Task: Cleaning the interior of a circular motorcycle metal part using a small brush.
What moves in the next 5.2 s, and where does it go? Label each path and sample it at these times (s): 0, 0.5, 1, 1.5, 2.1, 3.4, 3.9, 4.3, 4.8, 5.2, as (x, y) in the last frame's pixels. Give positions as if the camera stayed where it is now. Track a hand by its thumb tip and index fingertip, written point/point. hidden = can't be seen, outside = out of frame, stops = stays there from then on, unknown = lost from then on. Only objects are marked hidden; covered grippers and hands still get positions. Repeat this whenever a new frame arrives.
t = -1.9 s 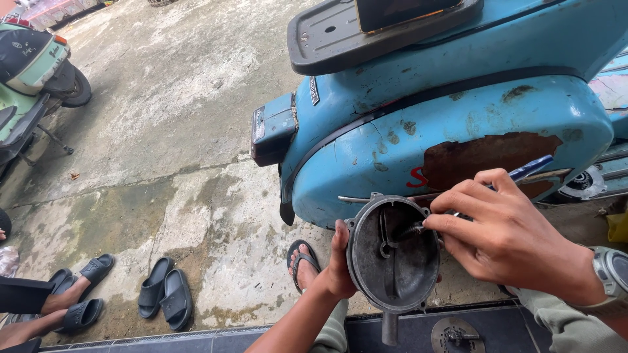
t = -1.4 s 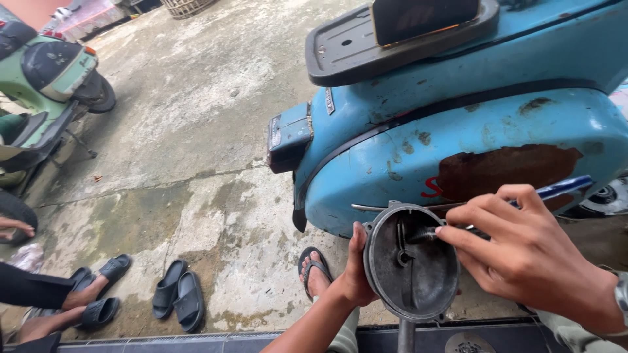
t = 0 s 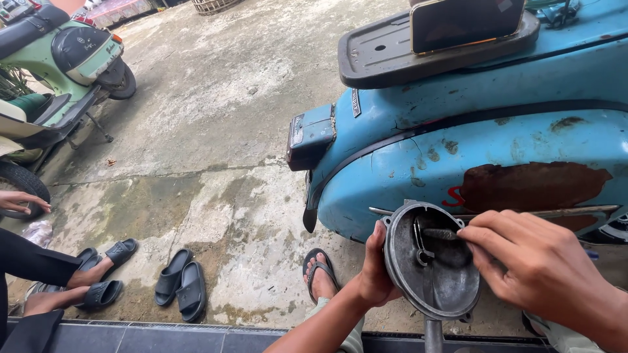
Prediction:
blue-handled toothbrush: (505, 244) (503, 240) (513, 247) (518, 248) (519, 248) (519, 242) (514, 241) (514, 237) (521, 234) (519, 238)
left hand: (375, 224)/(443, 225) (380, 225)/(435, 204) (376, 224)/(447, 227) (379, 220)/(450, 228) (375, 220)/(450, 227) (384, 214)/(449, 225) (380, 213)/(449, 224) (383, 214)/(450, 225) (376, 213)/(444, 218) (376, 214)/(443, 220)
right hand: (472, 248)/(463, 232) (471, 251)/(456, 226) (469, 247)/(456, 230) (466, 248)/(459, 237) (465, 247)/(457, 237) (478, 242)/(459, 222) (482, 248)/(457, 223) (483, 247)/(456, 220) (490, 235)/(469, 215) (484, 245)/(475, 228)

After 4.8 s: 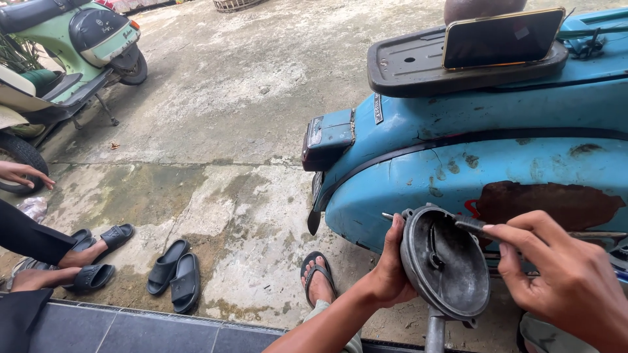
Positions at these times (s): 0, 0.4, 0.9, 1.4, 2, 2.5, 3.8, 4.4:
round gray metal clutch cover: (446, 263) (444, 264) (443, 262) (443, 266) (437, 265) (437, 263) (453, 263) (469, 266)
blue-handled toothbrush: (538, 250) (534, 254) (525, 255) (532, 249) (530, 254) (556, 242) (516, 267) (522, 245)
left hand: (393, 217)/(458, 229) (393, 218)/(457, 231) (390, 235)/(452, 246) (393, 240)/(456, 244) (378, 231)/(448, 239) (382, 233)/(447, 239) (406, 259)/(452, 211) (279, 188)/(246, 177)
right hand: (506, 249)/(487, 227) (498, 258)/(490, 241) (495, 260)/(488, 245) (491, 250)/(486, 237) (490, 262)/(480, 248) (511, 242)/(507, 228) (482, 263)/(481, 225) (494, 240)/(492, 215)

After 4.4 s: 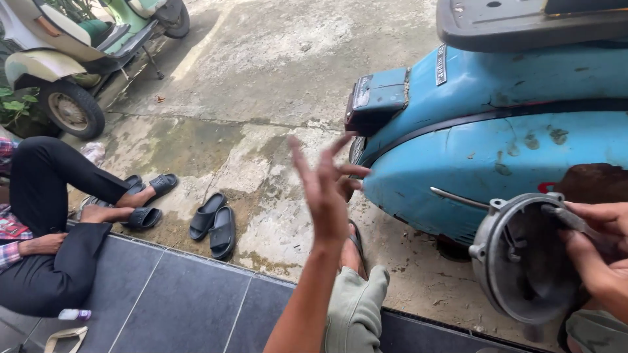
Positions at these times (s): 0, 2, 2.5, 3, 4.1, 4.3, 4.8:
round gray metal clutch cover: (528, 257) (501, 225) (515, 235) (511, 235) (509, 236) (513, 237) (519, 240)
blue-handled toothbrush: (603, 242) (595, 244) (569, 251) (567, 255) (564, 258) (574, 249) (580, 241)
left hand: (324, 151)/(288, 137) (449, 218)/(511, 204) (476, 247)/(511, 179) (478, 251)/(505, 183) (472, 254)/(503, 182) (478, 257)/(506, 182) (482, 262)/(513, 184)
right hand: (566, 232)/(569, 203) (583, 260)/(574, 238) (571, 258)/(548, 242) (566, 277)/(547, 245) (572, 264)/(536, 246) (577, 263)/(543, 243) (577, 258)/(552, 233)

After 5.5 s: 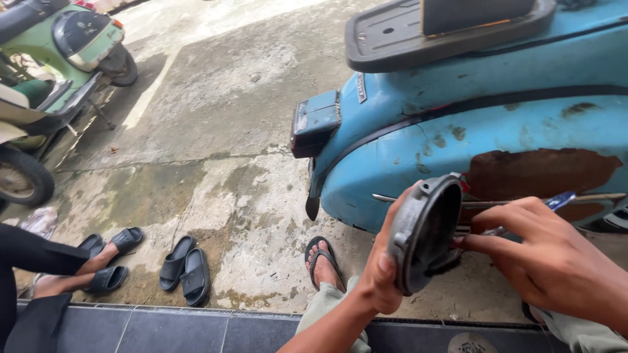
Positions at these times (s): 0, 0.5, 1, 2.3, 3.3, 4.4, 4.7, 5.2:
round gray metal clutch cover: (426, 234) (419, 229) (422, 231) (421, 231) (405, 228) (408, 230) (412, 230) (429, 235)
blue-handled toothbrush: (500, 230) (509, 224) (531, 209) (495, 244) (480, 257) (482, 261) (513, 229) (528, 231)
left hand: (386, 257)/(420, 185) (373, 249)/(410, 185) (380, 250)/(419, 183) (365, 245)/(417, 189) (349, 240)/(380, 231) (351, 236)/(380, 227) (361, 241)/(384, 232) (378, 244)/(433, 184)
right hand: (495, 244)/(463, 232) (497, 244)/(473, 227) (500, 230)/(478, 211) (476, 258)/(449, 246) (461, 266)/(437, 256) (462, 267)/(439, 253) (490, 234)/(476, 208) (493, 232)/(476, 208)

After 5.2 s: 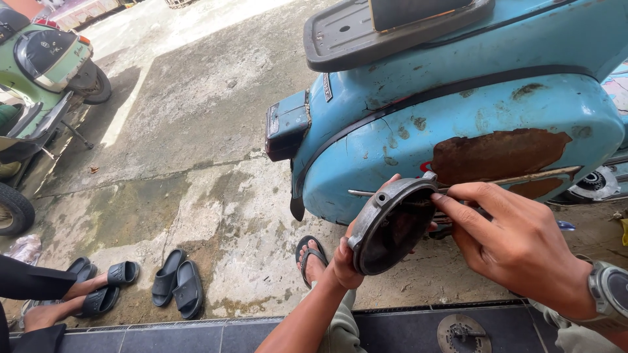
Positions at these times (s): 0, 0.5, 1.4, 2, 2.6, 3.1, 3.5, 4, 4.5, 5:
round gray metal clutch cover: (394, 226) (396, 226) (393, 224) (396, 227) (396, 222) (396, 213) (404, 215) (398, 215) (397, 224) (399, 226)
blue-handled toothbrush: (486, 212) (488, 215) (490, 210) (491, 209) (488, 213) (487, 192) (489, 186) (490, 195) (485, 211) (487, 217)
left hand: (343, 240)/(397, 175) (344, 243)/(399, 177) (343, 234)/(392, 198) (343, 233)/(400, 200) (340, 229)/(403, 233) (334, 213)/(399, 180) (338, 212)/(393, 193) (334, 209)/(390, 187) (339, 212)/(397, 196) (342, 212)/(401, 196)
right hand: (455, 216)/(437, 195) (454, 218)/(439, 200) (462, 214)/(444, 200) (463, 214)/(442, 201) (462, 218)/(446, 205) (471, 205)/(453, 189) (475, 194)/(462, 175) (469, 198)/(452, 180) (467, 215)/(441, 196) (462, 226)/(437, 203)

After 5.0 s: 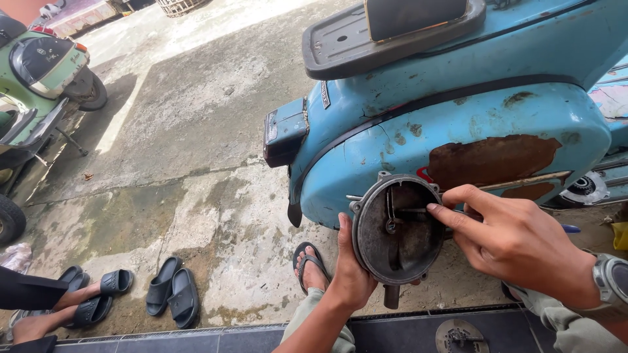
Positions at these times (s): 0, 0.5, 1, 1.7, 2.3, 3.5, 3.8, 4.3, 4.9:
left hand: (341, 215)/(399, 200) (341, 214)/(399, 199) (341, 215)/(400, 199) (339, 216)/(400, 201) (340, 216)/(402, 202) (332, 211)/(389, 192) (332, 211)/(393, 194) (333, 213)/(391, 194) (328, 215)/(387, 192)
right hand: (459, 229)/(434, 206) (459, 233)/(433, 206) (457, 233)/(435, 209) (462, 230)/(440, 207) (461, 233)/(438, 214) (452, 242)/(429, 225) (452, 238)/(430, 222) (453, 242)/(427, 219) (455, 235)/(431, 220)

